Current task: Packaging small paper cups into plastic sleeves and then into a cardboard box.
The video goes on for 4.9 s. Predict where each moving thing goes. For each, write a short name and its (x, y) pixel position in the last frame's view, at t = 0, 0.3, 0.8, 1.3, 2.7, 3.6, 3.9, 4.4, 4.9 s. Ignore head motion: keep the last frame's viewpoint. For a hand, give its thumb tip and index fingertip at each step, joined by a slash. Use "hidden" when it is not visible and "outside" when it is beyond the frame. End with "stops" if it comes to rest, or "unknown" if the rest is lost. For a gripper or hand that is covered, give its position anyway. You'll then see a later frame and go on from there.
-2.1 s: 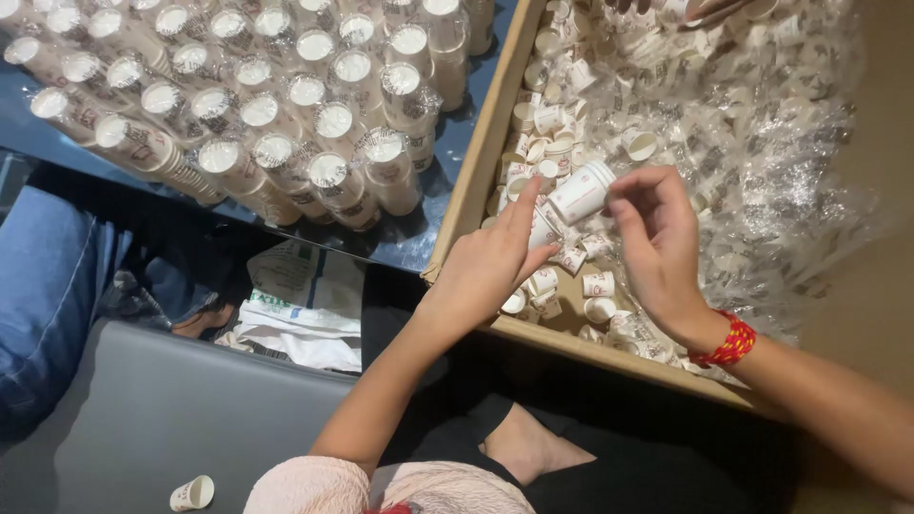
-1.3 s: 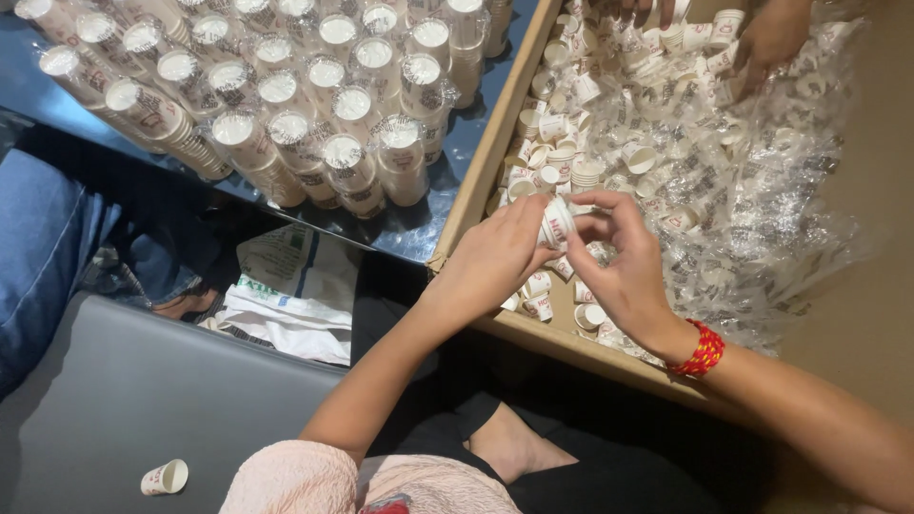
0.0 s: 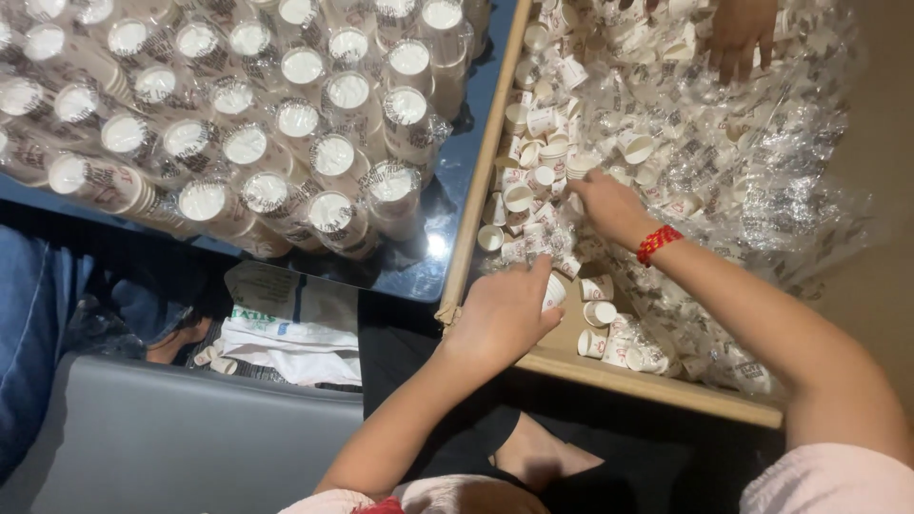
tall stack of paper cups: (550, 291) (549, 290) (552, 291) (553, 292) (563, 263) (560, 281) stops
short stack of paper cups: (581, 166) (581, 166) (589, 167) (587, 186) (571, 243) hidden hidden hidden hidden
small white paper cup: hidden hidden hidden hidden hidden (606, 293) (606, 293) (583, 289) (574, 294)
left hand: (558, 312)/(540, 270) (559, 313)/(537, 268) (563, 313)/(541, 271) (564, 310)/(541, 267) (575, 298)/(582, 226) (560, 312)/(565, 248) (562, 314)/(566, 249) (567, 310)/(569, 252) (570, 309)/(570, 249)
right hand: (584, 212)/(566, 195) (572, 233)/(571, 234) (603, 196)/(574, 175) (589, 214)/(569, 200) (587, 253)/(572, 248) (704, 210)/(698, 180) (600, 258)/(595, 249) (594, 294)/(576, 282) (573, 311)/(560, 298)

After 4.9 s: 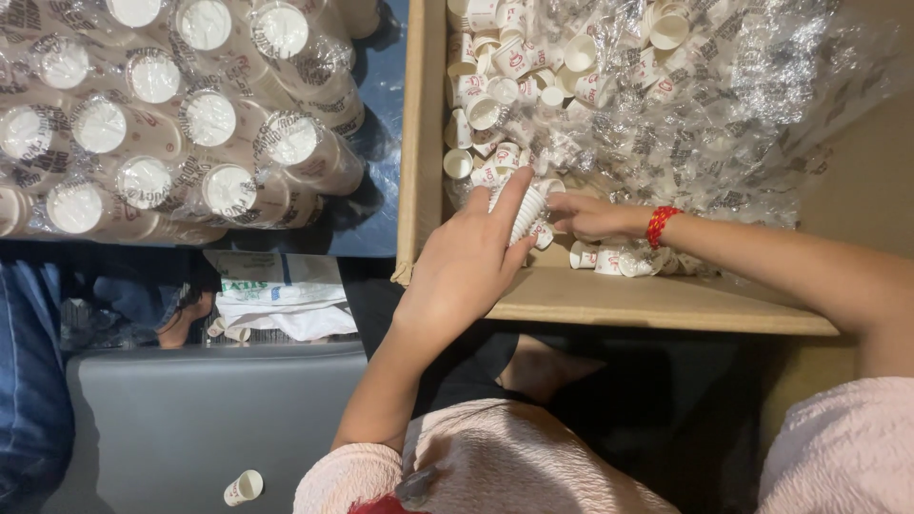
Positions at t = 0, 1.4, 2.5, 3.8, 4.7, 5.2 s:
tall stack of paper cups: (523, 208) (526, 197) (528, 207) (521, 185) stops
small white paper cup: (551, 208) (544, 162) hidden hidden hidden hidden
small white paper cup: hidden hidden (565, 200) (534, 158) hidden hidden
small white paper cup: hidden hidden hidden hidden (539, 172) (572, 131)
left hand: (531, 239)/(522, 166) (531, 239)/(520, 142) (524, 245)/(530, 165) (522, 238)/(513, 144) (529, 234)/(535, 154) (529, 237)/(534, 160)
right hand: (559, 223)/(544, 211) (549, 172)/(532, 149) (593, 202)/(576, 201) (551, 161)/(548, 189) (565, 178)/(568, 177) (581, 139)/(569, 134)

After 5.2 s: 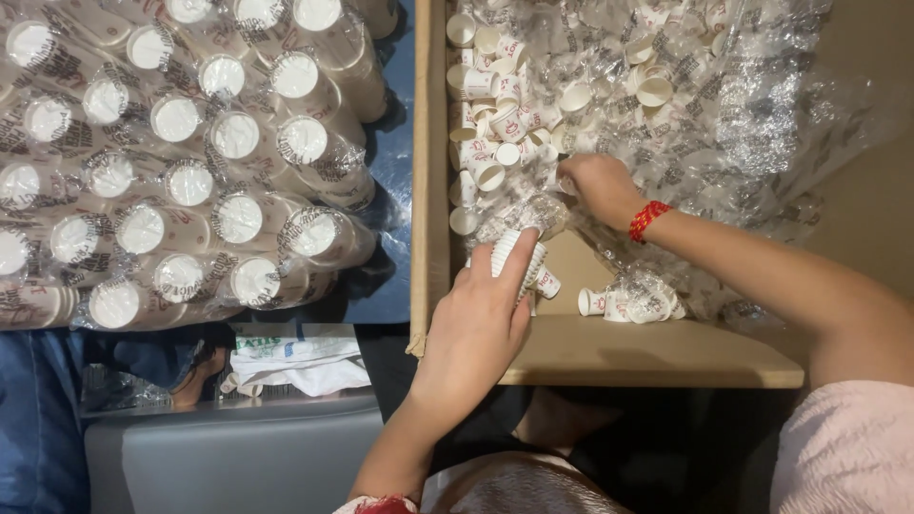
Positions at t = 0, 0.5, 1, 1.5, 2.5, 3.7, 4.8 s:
tall stack of paper cups: (517, 260) (517, 254) (520, 255) (519, 255) (527, 274) (498, 262) (452, 305)
small white paper cup: (566, 177) (557, 170) (556, 191) (552, 176) hidden (540, 158) hidden
left hand: (527, 301)/(528, 230) (526, 297)/(530, 226) (529, 294)/(532, 223) (527, 298)/(529, 225) (521, 313)/(547, 232) (515, 294)/(499, 210) (345, 450)/(366, 323)
right hand: (575, 185)/(563, 180) (567, 206)/(559, 198) (563, 215)/(549, 208) (580, 207)/(550, 170) (549, 243)/(512, 208) (561, 148)/(552, 167) (547, 218)/(526, 208)

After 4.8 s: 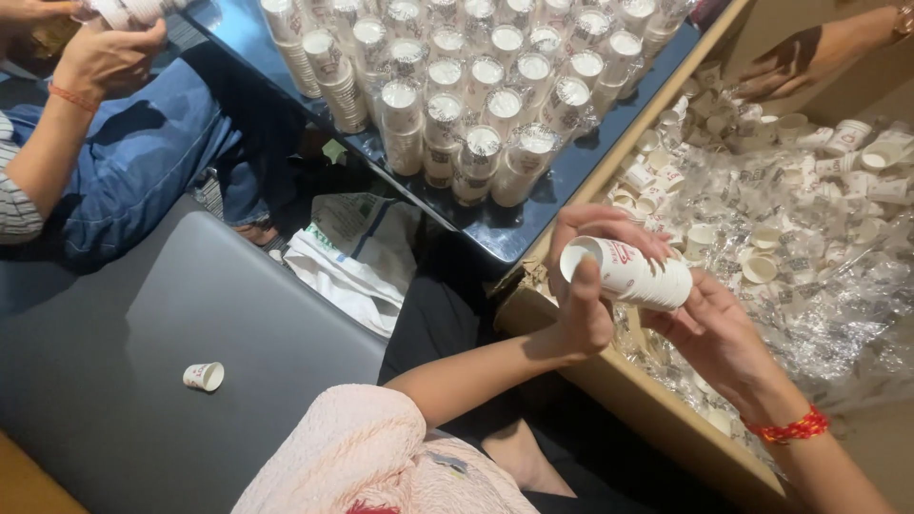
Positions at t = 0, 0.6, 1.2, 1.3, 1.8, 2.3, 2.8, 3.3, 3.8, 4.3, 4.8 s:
tall stack of paper cups: (628, 274) (500, 214) (535, 208) (535, 208) (535, 208) (535, 208) (535, 208) (535, 208) (535, 208) (535, 208) (541, 212)
clear plastic sleeve: hidden hidden hidden hidden hidden (674, 271) (536, 338) (536, 378) (624, 339) (589, 156) (558, 198)
left hand: (587, 265)/(616, 226) (527, 227)/(506, 197) (526, 257)/(488, 214) (523, 297)/(496, 250) (576, 344)/(586, 323) (586, 339)/(598, 305) (470, 243)/(514, 214) (489, 278)/(488, 278) (512, 235)/(514, 239) (512, 188)/(508, 191) (509, 231)/(505, 228)
right hand: (693, 287)/(672, 277) (711, 298)/(669, 289) (741, 275)/(712, 273) (720, 281)/(701, 279) (628, 330)/(613, 307) (708, 337)/(694, 283) (594, 467)/(582, 418) (618, 398)/(597, 366) (566, 263)/(555, 254) (575, 182)/(575, 167) (573, 215)/(555, 188)

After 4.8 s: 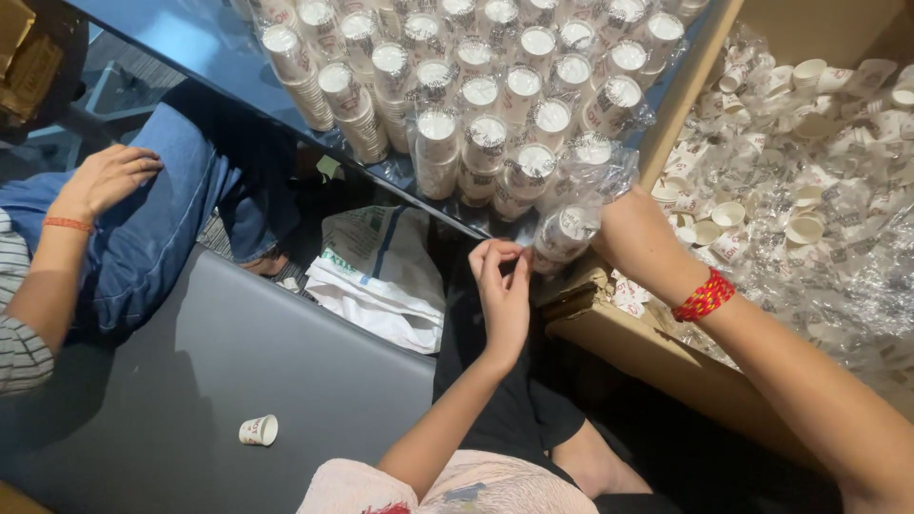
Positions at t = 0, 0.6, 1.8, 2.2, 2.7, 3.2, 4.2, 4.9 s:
tall stack of paper cups: (566, 237) (595, 359) (689, 469) (629, 454) (595, 422) (564, 356) (562, 222) (562, 222)
clear plastic sleeve: (578, 214) (601, 384) (686, 494) (632, 481) (599, 438) (570, 359) (566, 220) (566, 220)
left hand: (531, 255)/(525, 253) (552, 302)/(543, 298) (690, 501)/(691, 440) (648, 430)/(626, 405) (551, 338)/(563, 351) (549, 356)/(537, 307) (543, 270)/(504, 234) (699, 352)/(698, 314)
right hand: (598, 231)/(574, 206) (627, 323)/(627, 315) (727, 443)/(745, 437) (641, 475)/(672, 425) (569, 487)/(594, 459) (618, 469)/(657, 404) (615, 452)/(637, 415) (830, 497)/(855, 482)

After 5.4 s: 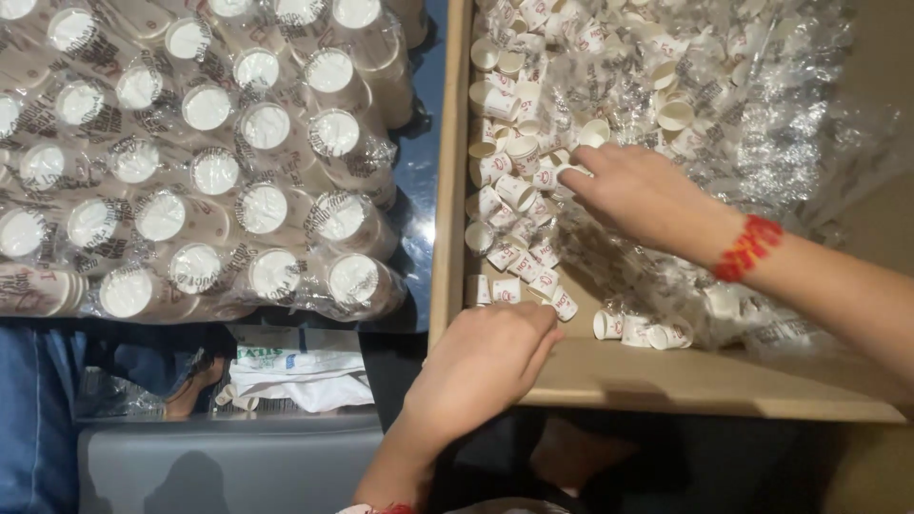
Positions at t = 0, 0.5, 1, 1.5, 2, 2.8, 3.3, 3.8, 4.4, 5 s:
short stack of printed paper cups: (574, 177) (538, 194) (571, 207) (567, 208) (568, 185) (541, 254) (512, 165) (546, 227) (517, 205) (530, 199)
left hand: (560, 337)/(540, 341) (555, 355)/(533, 342) (558, 350)/(533, 336) (561, 347)/(532, 337) (560, 349)/(529, 340) (563, 355)/(538, 337) (560, 361)/(547, 328) (561, 360)/(549, 329) (562, 366)/(541, 343) (563, 367)/(538, 347)
right hand: (586, 195)/(578, 181) (544, 184)/(539, 176) (569, 198)/(578, 188) (573, 197)/(575, 187) (577, 169)/(581, 162) (548, 240)/(542, 230) (526, 161)/(512, 151) (545, 225)/(532, 222) (536, 197)/(501, 187) (549, 196)/(531, 188)

